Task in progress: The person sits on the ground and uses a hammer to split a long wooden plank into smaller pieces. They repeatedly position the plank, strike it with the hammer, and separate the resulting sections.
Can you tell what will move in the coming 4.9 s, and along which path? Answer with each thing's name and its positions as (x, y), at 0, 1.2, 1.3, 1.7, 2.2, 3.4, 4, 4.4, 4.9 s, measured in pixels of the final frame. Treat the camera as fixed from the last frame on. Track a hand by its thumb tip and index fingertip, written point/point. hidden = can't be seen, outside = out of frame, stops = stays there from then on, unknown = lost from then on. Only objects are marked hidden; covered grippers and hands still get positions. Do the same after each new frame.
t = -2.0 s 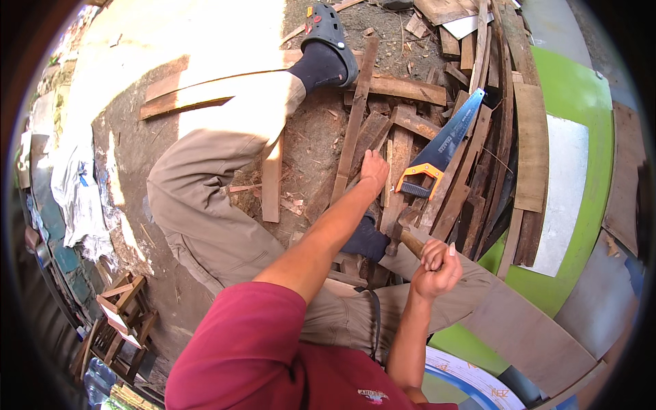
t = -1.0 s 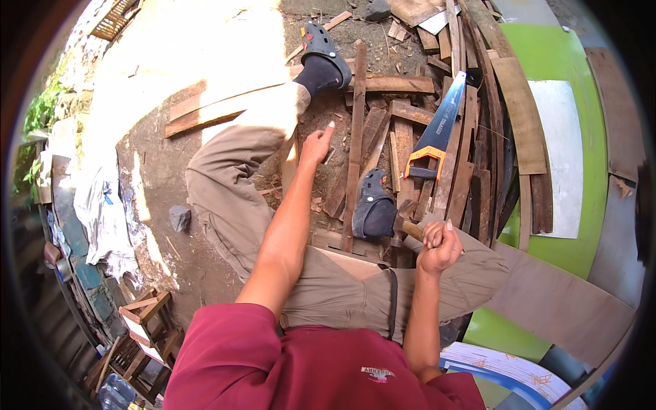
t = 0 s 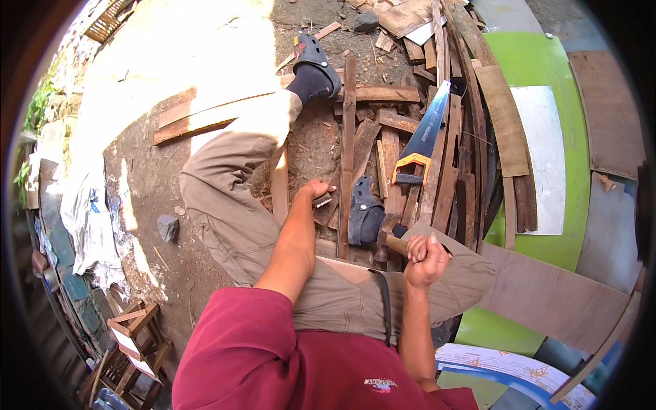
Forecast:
claw hammer with wooden handle: (397, 244) (392, 260) (392, 262) (382, 260) (388, 225) (370, 106) (374, 98) (370, 98) (376, 92)
long dark grooved wooden plank: (347, 152) (347, 152) (347, 152) (347, 152) (347, 152) (357, 144) (360, 138) stops
left hand: (334, 189)/(323, 184) (341, 188)/(331, 188) (342, 188)/(333, 189) (335, 178)/(327, 183) (329, 136)/(329, 138) (355, 135)/(348, 129) (363, 139)/(352, 127) (360, 142)/(352, 120) (362, 136)/(355, 117)
right hand: (434, 237)/(423, 258) (435, 256)/(420, 277) (435, 259)/(420, 279) (420, 255)/(407, 277) (432, 216)/(416, 243) (373, 55)/(371, 64) (377, 51)/(375, 57) (373, 48)/(377, 55) (372, 49)/(381, 52)

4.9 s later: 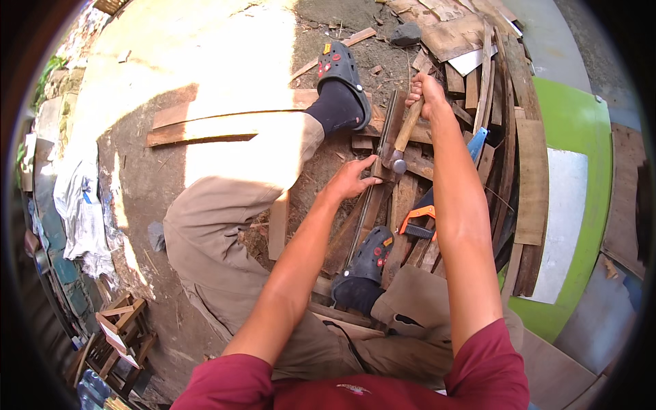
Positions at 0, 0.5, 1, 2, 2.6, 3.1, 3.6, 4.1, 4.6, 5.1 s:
claw hammer with wooden handle: (406, 131) (407, 144) (396, 136) (403, 146) (408, 140) (402, 145) (410, 198) (451, 282) (382, 298) (452, 326)
long dark grooved wooden plank: (376, 179) (375, 184) (369, 187) (369, 187) (377, 186) (374, 182) (376, 200) (377, 218) stops
small wooden block: (378, 169) (376, 167) (374, 167) (374, 167) (382, 168) (376, 163) (383, 168) (391, 174) stops
left hand: (380, 182)/(375, 156) (375, 183)/(365, 156) (388, 120)/(391, 122) (375, 148)/(374, 134) (385, 181)/(380, 151) (377, 169)/(371, 143) (412, 187)/(412, 162) (368, 194)/(385, 194) (353, 199)/(356, 197) (356, 203)/(348, 196)
right hand: (413, 78)/(423, 84) (428, 89)/(429, 98) (415, 84)/(406, 96) (420, 90)/(414, 109) (414, 79)/(415, 90) (421, 84)/(415, 100) (431, 153)/(419, 163) (499, 257)/(481, 283) (418, 268)/(410, 290) (506, 324)/(486, 339)

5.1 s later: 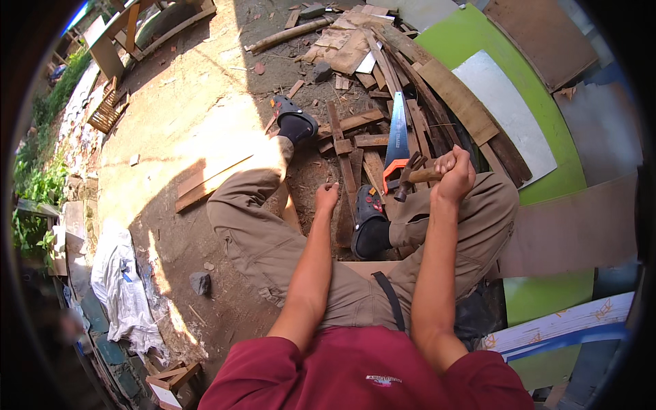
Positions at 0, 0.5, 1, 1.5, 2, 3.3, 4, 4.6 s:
claw hammer with wooden handle: (420, 175) (406, 196) (400, 218) (396, 216) (396, 216) (399, 185) (387, 154) (379, 148)
long dark grooved wooden plank: (347, 175) (347, 175) (347, 175) (348, 177) (342, 170) (328, 72) (320, 112) (339, 93)
left hand: (338, 183)/(333, 186) (335, 191)/(330, 191) (336, 165)/(324, 164) (347, 164)/(331, 167) (354, 181)/(332, 179) (351, 126)/(333, 116) (346, 154)/(326, 148) (305, 103)/(333, 106)
right hand: (459, 146)/(454, 166) (428, 165)/(424, 179) (403, 202)/(402, 212) (401, 200)/(398, 211) (400, 203)/(397, 212) (394, 183)/(401, 165) (376, 138)/(380, 124) (358, 137)/(365, 120)

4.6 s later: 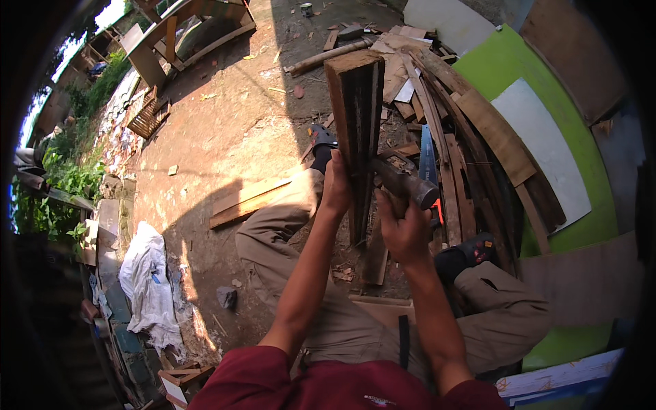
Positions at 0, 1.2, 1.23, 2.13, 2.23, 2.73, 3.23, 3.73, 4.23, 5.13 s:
claw hammer with wooden handle: (400, 210) (391, 219) (391, 220) (390, 221) (396, 218) (401, 229) (376, 224) (375, 228) (390, 220) (404, 257)
long dark grooved wooden plank: (359, 156) (347, 171) (347, 169) (340, 157) (339, 156) (337, 166) (327, 166) (334, 160) (346, 154) (373, 177)
left hand: (332, 152)/(363, 152) (315, 161)/(351, 152) (313, 161)/(351, 152) (301, 151)/(340, 135) (305, 156)/(342, 144) (327, 156)/(345, 155) (325, 154)/(332, 155) (335, 147)/(346, 157) (313, 140)/(341, 128) (345, 167)/(369, 160)
right hand: (379, 197)/(389, 178) (374, 207)/(383, 190) (372, 210)/(380, 193) (379, 208)/(386, 199) (384, 205)/(389, 198) (396, 212)/(391, 206) (361, 214)/(365, 199) (366, 214)/(372, 199) (389, 194)/(376, 203) (403, 231)/(389, 239)

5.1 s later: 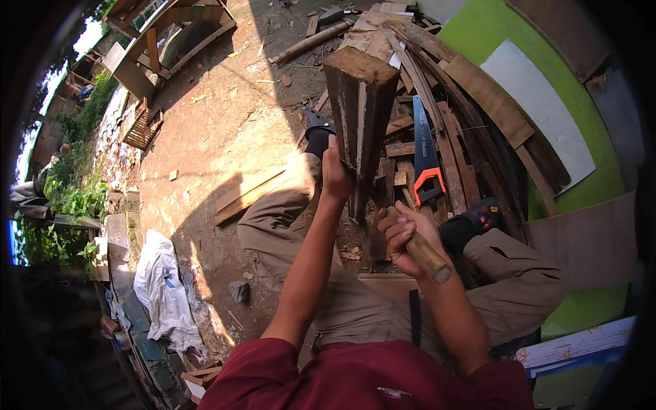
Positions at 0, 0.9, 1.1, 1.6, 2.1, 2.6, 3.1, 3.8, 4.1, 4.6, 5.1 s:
claw hammer with wooden handle: (403, 227) (416, 238) (415, 240) (419, 225) (407, 229) (401, 232) (504, 224) (388, 235) (363, 206) (365, 200) (374, 197)
long dark grooved wooden plank: (360, 149) (384, 154) (383, 150) (362, 142) (370, 145) (368, 145) (350, 126) (293, 140) (299, 138) (311, 130) (316, 130)
left hand: (331, 142)/(356, 133) (360, 153)/(378, 147) (353, 150)/(374, 145) (359, 153)/(341, 130) (356, 148)/(365, 138) (342, 144)/(370, 145) (321, 114)/(348, 125) (243, 108)/(279, 99) (278, 108)/(290, 92) (301, 105)/(317, 108) (296, 100)/(315, 102)
right hand: (398, 200)/(385, 210) (412, 214)/(405, 220) (407, 216)/(398, 221) (413, 190)/(414, 190) (398, 208)/(392, 214) (391, 215)/(398, 222) (509, 202)/(514, 187) (386, 208)/(372, 216) (370, 172)/(351, 188) (374, 170)/(351, 192) (381, 165)/(363, 183)

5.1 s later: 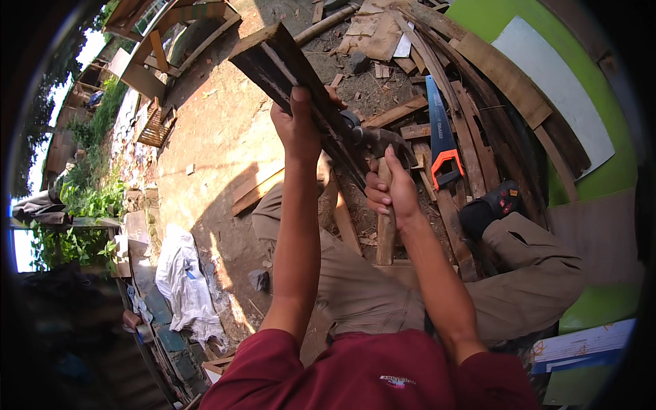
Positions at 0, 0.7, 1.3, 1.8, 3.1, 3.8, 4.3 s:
claw hammer with wooden handle: (386, 181) (391, 181) (405, 171) (392, 165) (379, 171) (364, 201) (379, 187)
long dark grooved wooden plank: (318, 115) (305, 122) (303, 123) (293, 127) (292, 135) (290, 124) (293, 118)
left hand: (293, 85)/(317, 86) (274, 94)/(293, 75) (270, 90)/(294, 73) (248, 103)/(289, 96) (224, 112)/(274, 109) (232, 93)/(265, 84) (249, 81)/(279, 75)
right hand: (393, 148)/(374, 167) (403, 152)/(380, 175) (419, 139)/(395, 156) (402, 134)/(381, 154) (362, 154)/(357, 175) (346, 183)/(350, 196) (373, 172)/(379, 168)

